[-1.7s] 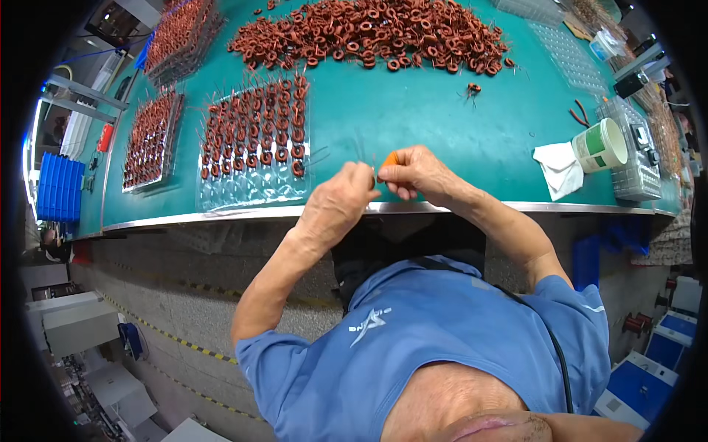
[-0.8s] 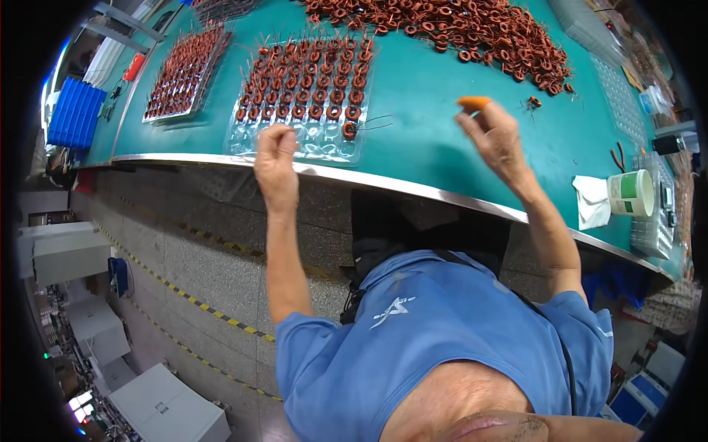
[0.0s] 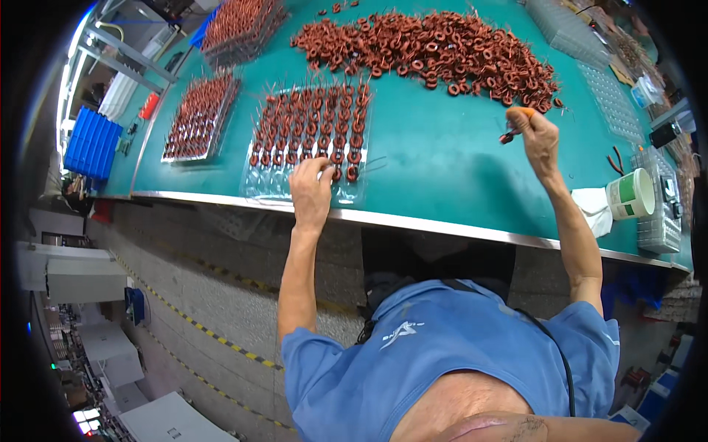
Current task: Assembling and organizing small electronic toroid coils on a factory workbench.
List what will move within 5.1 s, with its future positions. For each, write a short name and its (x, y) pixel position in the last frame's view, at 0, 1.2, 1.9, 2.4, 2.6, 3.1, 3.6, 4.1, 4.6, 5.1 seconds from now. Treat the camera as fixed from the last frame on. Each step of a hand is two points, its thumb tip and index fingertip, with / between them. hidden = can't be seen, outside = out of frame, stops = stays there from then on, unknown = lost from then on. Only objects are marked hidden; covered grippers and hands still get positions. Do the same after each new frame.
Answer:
copper-wound toroid coil: (507, 137) (420, 174) (424, 182) (414, 183) (407, 182) (427, 192) (419, 189) (337, 186) (315, 168) (328, 169)
left hand: (330, 170)/(327, 163) (411, 163)/(425, 165) (432, 185)/(432, 174) (420, 181)/(427, 179) (420, 179)/(416, 173) (430, 211)/(426, 192) (422, 187)/(422, 169) (340, 182)/(341, 175) (314, 167)/(310, 164) (396, 172)/(393, 160)
right hand: (513, 113)/(510, 110) (445, 148)/(438, 155) (463, 157)/(452, 167) (443, 156)/(436, 166) (450, 168)/(444, 177) (436, 181)/(440, 188) (434, 182)/(427, 176) (476, 106)/(486, 83) (502, 92)/(499, 81) (523, 96)/(519, 89)

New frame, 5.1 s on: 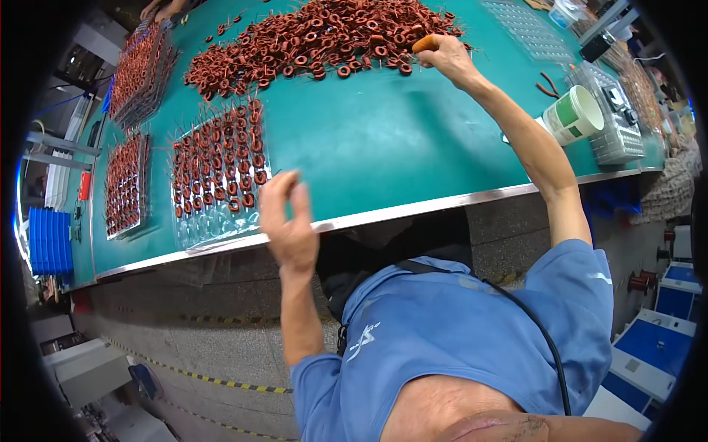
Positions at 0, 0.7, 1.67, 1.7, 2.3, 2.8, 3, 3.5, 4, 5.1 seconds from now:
copper-wound toroid coil: (425, 60) (388, 135) (342, 161) (345, 161) (357, 179) (366, 180) (354, 178) (367, 177) (362, 177) (213, 221)
left hand: (297, 185)/(291, 174) (378, 128)/(394, 135) (355, 161)/(352, 144) (358, 162)/(356, 144) (348, 162)/(367, 176) (375, 178)/(380, 167) (359, 175)/(368, 166) (377, 182)/(368, 170) (373, 181)/(365, 171) (216, 217)/(213, 217)
right hand: (421, 54)/(414, 49) (402, 134)/(393, 118) (373, 140)/(368, 148) (371, 140)/(367, 151) (380, 139)/(376, 138) (387, 144)/(380, 153) (383, 151)/(380, 153) (383, 155)/(384, 167) (378, 155)/(383, 164) (394, 71)/(392, 60)

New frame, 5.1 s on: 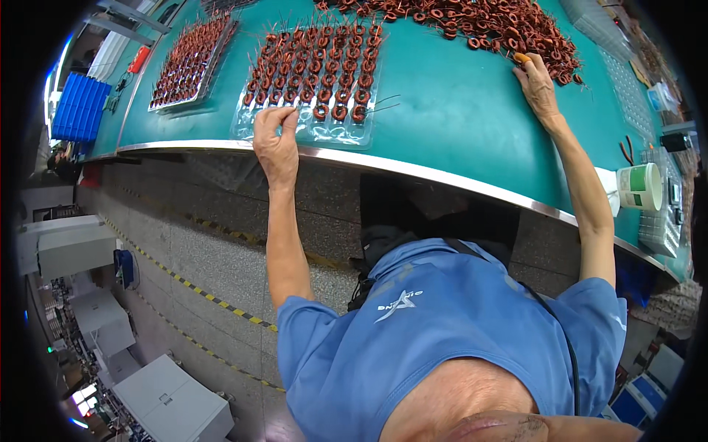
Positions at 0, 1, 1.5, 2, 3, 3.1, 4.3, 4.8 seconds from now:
copper-wound toroid coil: hidden (454, 137) (473, 154) (488, 147) (457, 145) (455, 149) (474, 158) (454, 157)
left hand: (297, 113)/(293, 112) (462, 143)/(461, 120) (464, 144)/(472, 153) (485, 155)/(484, 138) (463, 154)/(458, 135) (463, 155)/(459, 137) (478, 170)/(472, 153) (460, 154)/(463, 149)
right hand: (516, 67)/(519, 57) (484, 146)/(492, 123) (478, 147)/(477, 133) (500, 143)/(504, 138) (483, 145)/(480, 143) (482, 144)/(481, 141) (489, 155)/(489, 165) (486, 144)/(465, 136)

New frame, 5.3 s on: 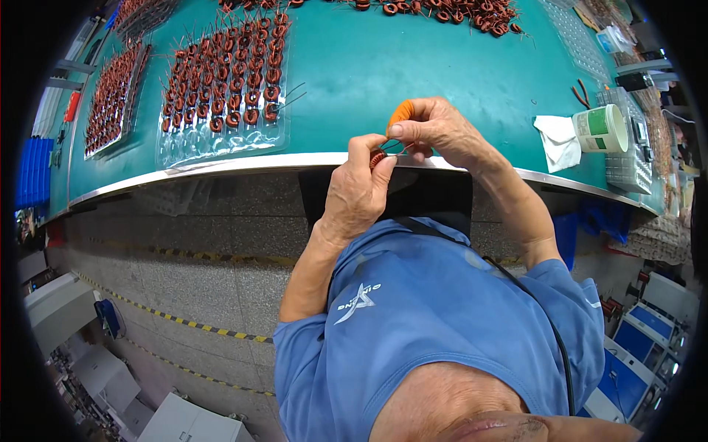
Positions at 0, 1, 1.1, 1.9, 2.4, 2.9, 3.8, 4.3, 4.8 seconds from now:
copper-wound toroid coil: (378, 160) (192, 131) (195, 131) (202, 128) stops
copper-wound toroid coil: hidden hidden hidden hidden hidden hidden (421, 63) (415, 74) (393, 82)
left hand: (390, 154)/(378, 138) (193, 125)/(191, 124) (194, 124)/(190, 123) (288, 116)/(286, 111) (361, 131)/(362, 127) (401, 119)/(402, 116) (413, 51)/(424, 55) (433, 82)/(432, 65) (407, 82)/(407, 70)
right hand: (391, 127)/(394, 134) (446, 20)/(454, 5) (445, 17)/(450, 5) outside (429, 2)/outside (433, 10)/(438, 5) (454, 58)/(440, 42) (460, 75)/(463, 70) (450, 63)/(426, 66)

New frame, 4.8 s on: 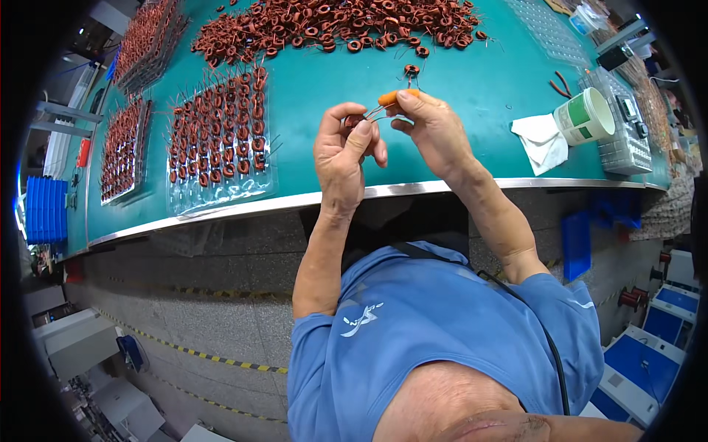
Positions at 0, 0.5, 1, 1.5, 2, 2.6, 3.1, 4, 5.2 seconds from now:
copper-wound toroid coil: (354, 123) (360, 137) (345, 151) (355, 169) (343, 163) (358, 158) (362, 161) (345, 176) (224, 187)
left hand: (365, 121)/(364, 109) (373, 137)/(372, 119) (351, 150)/(359, 140) (345, 149)/(365, 161) (350, 160)/(356, 147) (368, 168)/(362, 149) (377, 173)/(358, 147) (352, 173)/(350, 164) (220, 188)/(217, 186)
right hand: (405, 92)/(385, 100) (386, 119)/(378, 124) (385, 130)/(379, 122) (372, 140)/(374, 114) (370, 125)/(373, 127) (379, 140)/(377, 154) (375, 141)/(376, 145) (360, 157)/(366, 159) (421, 69)/(423, 57)

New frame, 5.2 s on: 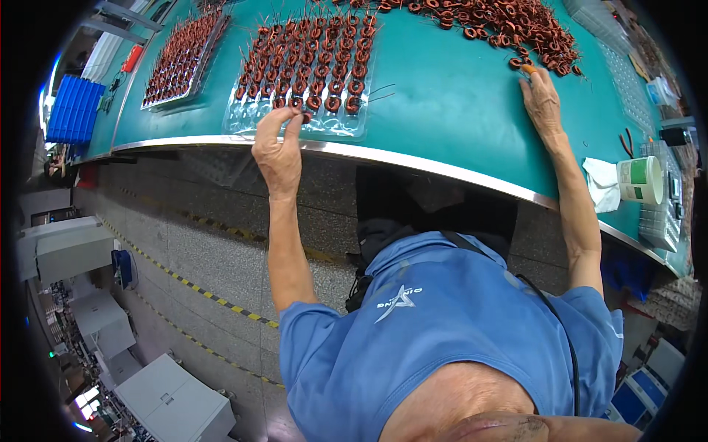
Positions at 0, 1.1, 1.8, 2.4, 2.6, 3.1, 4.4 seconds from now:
copper-wound toroid coil: (304, 117) (331, 121) stops
copper-wound toroid coil: (524, 72) (482, 124) (494, 164) (489, 140) (474, 141) (445, 131) (443, 137)
left hand: (300, 117)/(297, 113) (476, 127)/(477, 113) (488, 156)/(496, 161) (470, 124)/(480, 138) (466, 135)/(478, 137) (451, 138)/(453, 120) (444, 135)/(449, 131)
right hand: (522, 79)/(527, 69) (507, 125)/(494, 126) (498, 162)/(501, 153) (502, 128)/(496, 130) (498, 124)/(485, 127) (491, 120)/(473, 118) (488, 122)/(486, 116)

